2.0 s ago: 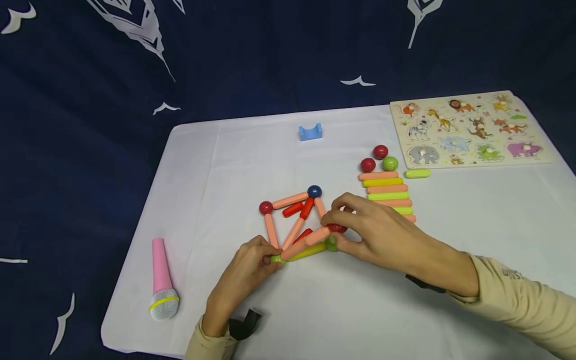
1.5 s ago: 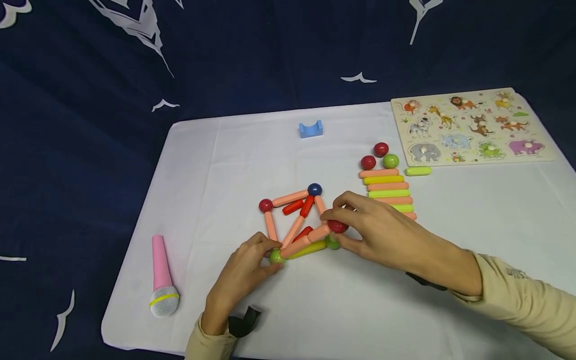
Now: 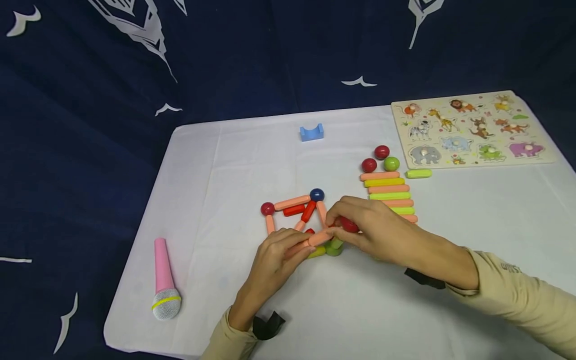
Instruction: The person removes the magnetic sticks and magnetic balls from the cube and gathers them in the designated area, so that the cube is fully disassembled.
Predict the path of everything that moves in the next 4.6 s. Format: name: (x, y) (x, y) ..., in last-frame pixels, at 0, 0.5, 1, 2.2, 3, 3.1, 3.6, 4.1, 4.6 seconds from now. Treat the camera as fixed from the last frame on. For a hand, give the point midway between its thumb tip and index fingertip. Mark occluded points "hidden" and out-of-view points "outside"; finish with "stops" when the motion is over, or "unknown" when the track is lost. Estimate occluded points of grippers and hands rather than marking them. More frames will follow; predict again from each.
red magnetic ball: (348, 225) (375, 161) (391, 138) stops
short peach magnetic stick: (320, 237) (320, 237) (321, 237) (320, 236) (320, 236) (320, 235) (353, 200) (426, 182) (422, 180)
left hand: (320, 244) (320, 245) (320, 246) (308, 251) (293, 259) stops
right hand: (336, 228) (376, 160) (395, 136) (348, 212) (328, 237) (328, 237) (366, 200) (437, 177) (439, 174)

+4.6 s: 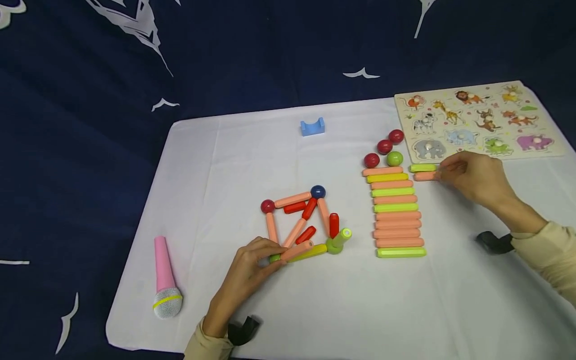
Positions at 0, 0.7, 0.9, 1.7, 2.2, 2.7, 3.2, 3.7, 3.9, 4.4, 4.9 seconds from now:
light green magnetic stick: (342, 237) (341, 238) (340, 236) (385, 191) (341, 172) (384, 175) (435, 183) stops
short red magnetic stick: (334, 225) (334, 225) (334, 225) (334, 225) (334, 225) (334, 225) (334, 225) (334, 225) (334, 225) (333, 226) (346, 216)
right hand: (444, 170) (347, 241) (345, 241) (390, 196) (353, 173) (397, 177) (447, 183) (414, 185) (368, 211) (341, 226) (353, 218)

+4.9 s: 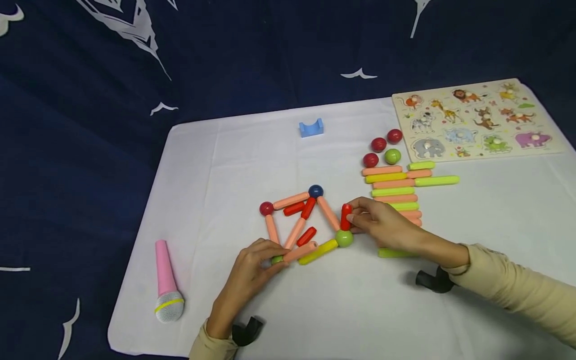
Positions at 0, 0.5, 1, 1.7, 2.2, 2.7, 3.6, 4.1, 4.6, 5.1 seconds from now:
short red magnetic stick: (347, 217) (335, 240) (335, 240) (330, 297) (448, 161) (443, 167) stops
long peach magnetic stick: (300, 251) (296, 251) (297, 250) (296, 250) (295, 250) (295, 249) (294, 248) stops
green magnetic ball: (277, 259) (275, 258) (275, 257) (275, 259) (275, 259) (275, 258) (277, 257) (280, 259) (333, 245) (333, 245)
left hand: (295, 260) (293, 259) (293, 259) (293, 259) (292, 259) (292, 259) (293, 257) (291, 255) (277, 220) (282, 211)
right hand: (354, 218) (354, 221) (335, 278) (341, 295) (460, 164) (442, 165) (346, 250) (341, 254) (343, 254) (328, 254)

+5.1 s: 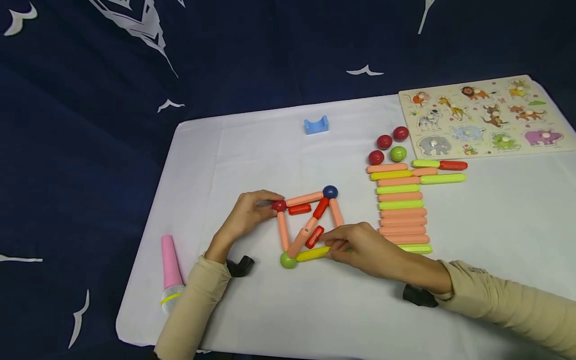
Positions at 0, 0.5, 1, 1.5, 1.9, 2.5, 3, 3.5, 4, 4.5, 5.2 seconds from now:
magnetic stick-and-ball structure: (311, 223) (310, 229) (303, 226) (301, 223) (302, 223) (303, 220) (303, 221) (302, 220) (302, 221) (302, 221) (297, 217)
long peach magnetic stick: (299, 242) (311, 250) (321, 236) (335, 221) (342, 215) (447, 187) stops
green magnetic ball: (289, 260) (289, 260) (289, 260) (289, 260) (289, 260) (289, 260) (289, 260) (289, 260) (336, 241) (337, 243) (343, 243)
yellow magnetic stick: (314, 254) (316, 259) (325, 213) stops
left hand: (286, 208) (279, 227) (278, 248) (287, 261) (288, 260) stops
right hand: (331, 250) (320, 261) (330, 248) (340, 233) (352, 221) (465, 193) (461, 183) (381, 216) (338, 244) (335, 246) (345, 242)

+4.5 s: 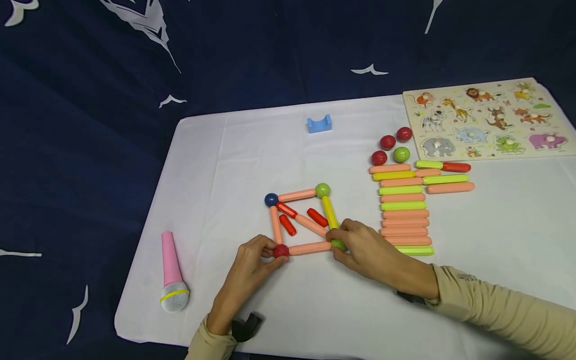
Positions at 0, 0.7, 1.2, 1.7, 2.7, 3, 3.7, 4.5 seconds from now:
magnetic stick-and-ball structure: (303, 220) (298, 216) (298, 217) (298, 217) (297, 216) stops
green magnetic ball: (338, 243) (345, 243) (385, 200) (407, 121) (394, 129) stops
long peach magnetic stick: (310, 248) (310, 248) (310, 248) (310, 248) (310, 248) (308, 248) (317, 256) (452, 200)
right hand: (336, 246) (346, 243) (388, 198) (413, 120) (354, 172) (325, 244) (331, 257) (471, 201)

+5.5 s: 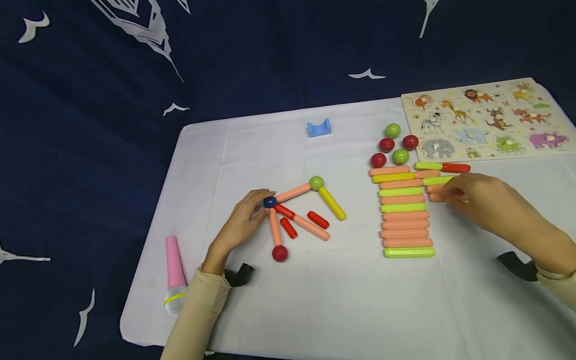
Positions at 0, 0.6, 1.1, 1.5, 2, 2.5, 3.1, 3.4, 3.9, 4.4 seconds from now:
magnetic stick-and-ball structure: (294, 217) (296, 219) (295, 224) (295, 224) (295, 225) (292, 228) (291, 231) (290, 234) stops
yellow magnetic stick: (332, 203) (332, 203) (325, 198) (328, 197) (343, 188) (441, 200) (446, 206) (444, 204) (462, 203) (462, 203)
left hand: (278, 202) (281, 208) (281, 217) (279, 217) (280, 218) (276, 223) (274, 230) (274, 233) (274, 238) (274, 239)
right hand: (449, 202) (346, 195) (333, 200) (335, 195) (350, 189) (442, 203) (452, 207) (450, 206) (406, 211) (318, 238)

